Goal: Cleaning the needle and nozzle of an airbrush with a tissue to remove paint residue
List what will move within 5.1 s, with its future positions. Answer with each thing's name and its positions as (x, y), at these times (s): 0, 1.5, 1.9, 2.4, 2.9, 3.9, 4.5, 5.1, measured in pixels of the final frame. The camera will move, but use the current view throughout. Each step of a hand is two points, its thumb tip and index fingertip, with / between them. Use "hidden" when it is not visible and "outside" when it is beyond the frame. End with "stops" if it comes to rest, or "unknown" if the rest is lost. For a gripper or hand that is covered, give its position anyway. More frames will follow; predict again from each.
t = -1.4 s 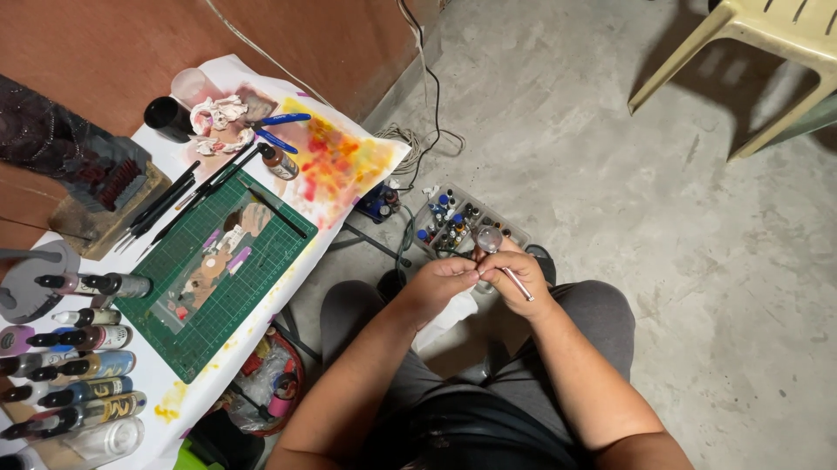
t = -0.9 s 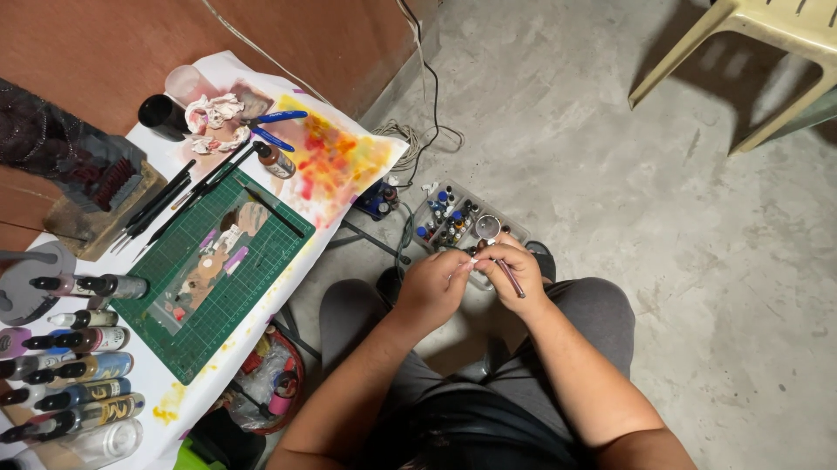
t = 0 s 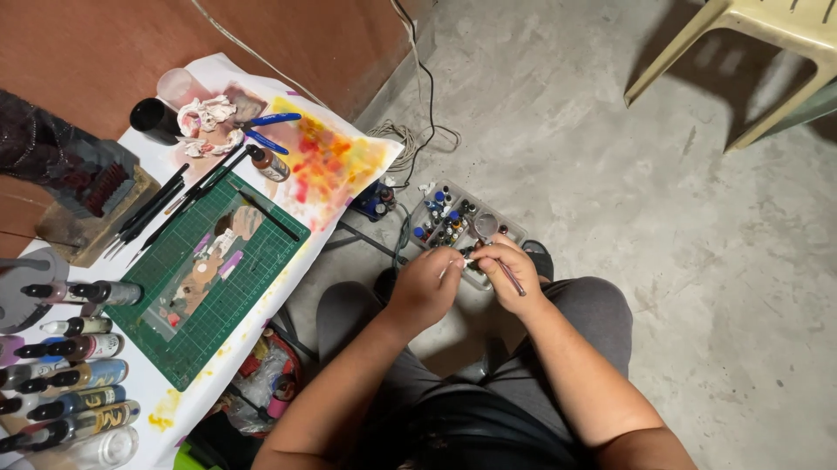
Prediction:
airbrush with dark red handle and paint cup: (500, 262) (495, 261) (495, 264) (494, 253) (502, 242) (516, 193) stops
white tissue: (466, 262) (461, 267) (464, 268) (460, 264) (477, 249) (457, 208) stops
left hand: (459, 260)/(463, 266) (461, 274)/(465, 253) (462, 264)/(462, 265) (474, 266)/(467, 245) (473, 250)/(472, 245) (456, 178)/(458, 174) stops
right hand: (480, 259)/(474, 258) (473, 260)/(473, 259) (470, 261)/(470, 259) (476, 254)/(474, 255) (485, 243)/(484, 245) (505, 192)/(509, 179) (504, 193)/(510, 184) (507, 192)/(515, 183)

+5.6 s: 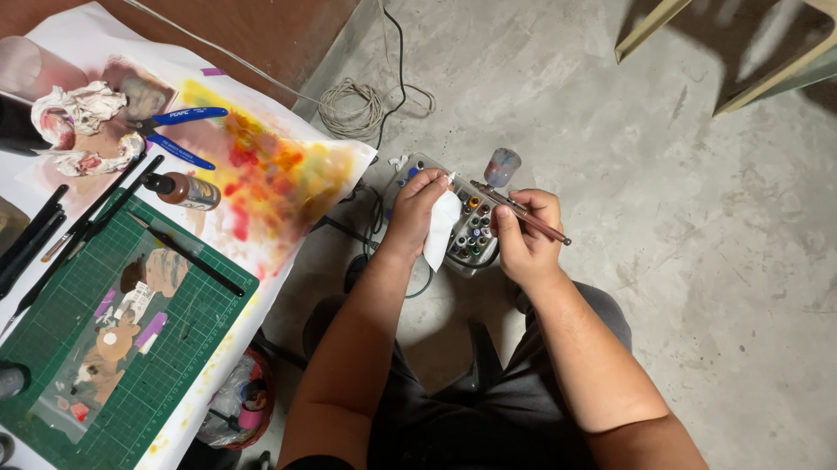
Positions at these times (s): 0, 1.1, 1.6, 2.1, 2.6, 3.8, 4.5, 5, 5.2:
white tissue: (441, 226) (433, 233) (433, 237) (433, 245) (432, 247) (428, 266) (422, 270) (424, 207) (424, 203)
left hand: (445, 180)/(450, 180) (447, 193)/(449, 187) (448, 196)/(453, 193) (446, 198)/(455, 195) (455, 199)/(458, 194) (447, 217)/(452, 215) (452, 226)/(459, 224) stops
right hand: (501, 208)/(512, 197) (516, 208)/(521, 189) (514, 210)/(522, 193) (514, 213)/(520, 196) (513, 214)/(521, 198) (509, 225)/(513, 210) stops

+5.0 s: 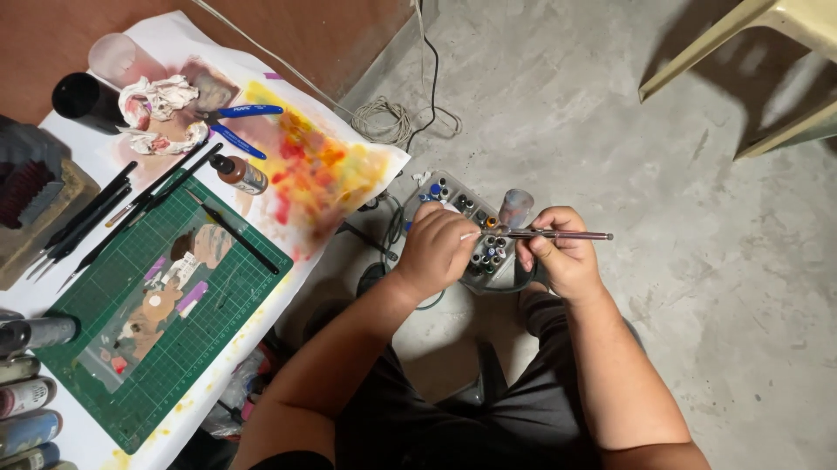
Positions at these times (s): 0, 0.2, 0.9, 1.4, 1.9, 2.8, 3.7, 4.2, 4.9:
white tissue: (450, 210) (450, 207) (439, 207) (438, 282) (438, 206) (457, 246) (462, 236) (469, 243) (469, 243)
left hand: (474, 231)/(478, 228) (471, 232)/(475, 228) (469, 235)/(474, 231) (462, 244)/(469, 249) (468, 238)/(471, 237) (454, 212)/(457, 205) (452, 200)/(450, 195) (470, 202)/(469, 193) (466, 210)/(465, 196)
right hand: (534, 237)/(537, 223) (531, 239)/(533, 225) (530, 240)/(533, 225) (524, 248)/(526, 235) (527, 239)/(528, 225) (531, 228)/(533, 206) (534, 226)/(540, 206) (522, 226)/(528, 207) (517, 225)/(522, 211)

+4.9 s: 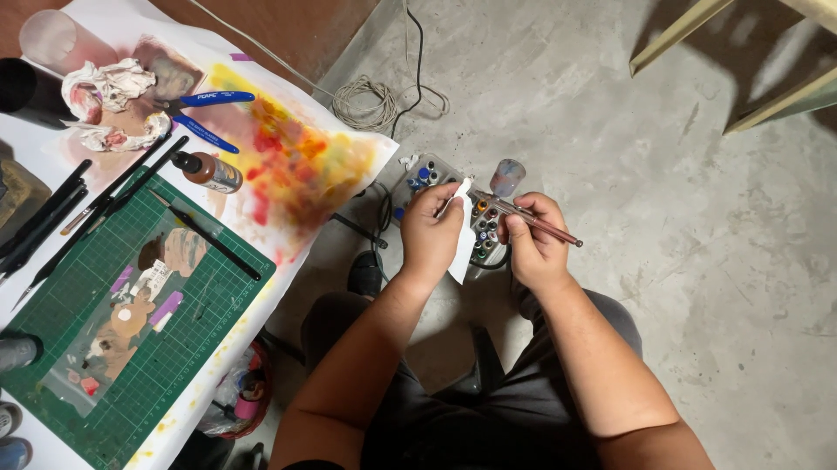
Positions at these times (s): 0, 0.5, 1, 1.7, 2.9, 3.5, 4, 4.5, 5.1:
airbrush with dark red handle and paint cup: (523, 214) (522, 214) (518, 217) (520, 222) (526, 215) (523, 219) (531, 214) (528, 222) (529, 258)
white tissue: (462, 236) (462, 237) (463, 238) (461, 238) (470, 202) (464, 247) (470, 251) (474, 252) (442, 303)
left hand: (458, 201)/(456, 187) (458, 202)/(458, 185) (460, 203)/(460, 186) (456, 202)/(456, 185) (463, 205)/(467, 197) (465, 203)/(464, 194) (468, 213)/(473, 195) (476, 216)/(474, 206) (469, 250)/(461, 255)
right hand: (511, 216)/(516, 201) (509, 214)/(517, 203) (506, 216)/(514, 207) (508, 220)/(516, 210) (514, 216)/(517, 216) (513, 220)/(520, 217) (519, 216)/(527, 215) (519, 226)/(527, 223) (518, 265)/(524, 264)

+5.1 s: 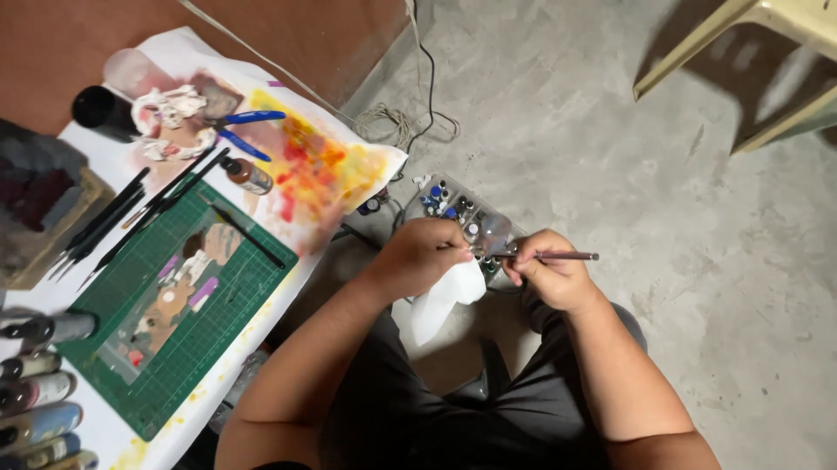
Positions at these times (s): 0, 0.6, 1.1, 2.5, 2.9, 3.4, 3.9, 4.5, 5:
airbrush with dark red handle and paint cup: (526, 255) (547, 308) (558, 384) (554, 408) (554, 372) (559, 351) (581, 337) (592, 309) (566, 233)
white tissue: (446, 295) (475, 313) (444, 399) (446, 431) (478, 422) (473, 403) (464, 377) (460, 334) (456, 226)
left hand: (471, 248)/(464, 253) (479, 315)/(469, 320) (481, 346)/(472, 347) (483, 382)/(474, 385) (481, 367)/(479, 375) (482, 342)/(478, 345) (471, 332)/(471, 330) (450, 308)/(445, 293) (447, 228)/(439, 210)
right hand: (515, 261)/(521, 260) (539, 315)/(544, 312) (543, 393)/(547, 393) (541, 415)/(542, 419) (545, 380)/(548, 381) (548, 360)/(556, 357) (572, 346)/(582, 342) (595, 317)/(604, 306) (553, 232)/(563, 216)

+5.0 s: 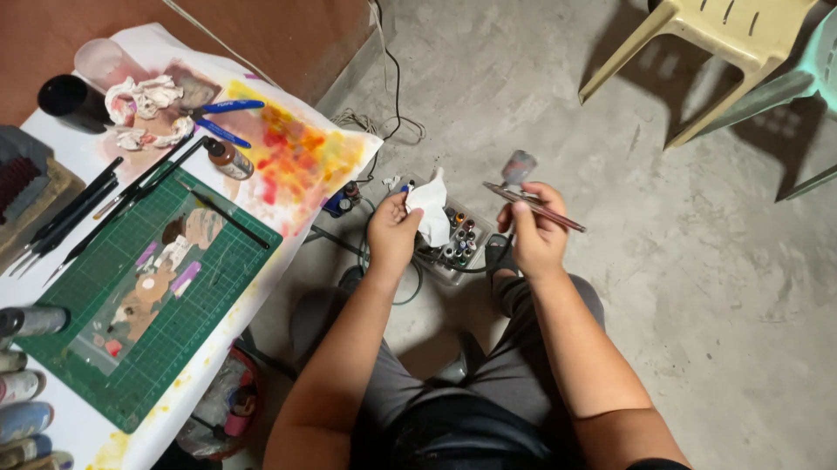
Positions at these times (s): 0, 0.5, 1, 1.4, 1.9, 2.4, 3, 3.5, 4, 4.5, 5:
airbrush with dark red handle and paint cup: (530, 204) (481, 191) (482, 191) (487, 191) (483, 194) (481, 195) (474, 198) stops
white tissue: (429, 209) (443, 183) (445, 183) (447, 183) (447, 184) (446, 185) (444, 207) stops
left hand: (421, 212)/(413, 195) (442, 188)/(437, 176) (441, 190)/(436, 176) (439, 191)/(433, 176) (442, 192)/(437, 176) (444, 193)/(439, 178) (445, 198)/(446, 188) stops
right hand: (518, 203)/(525, 188) (473, 190)/(474, 180) (473, 190)/(477, 182) (477, 191)/(479, 179) (472, 193)/(475, 185) (471, 195)/(474, 187) (463, 199)/(467, 192) stops

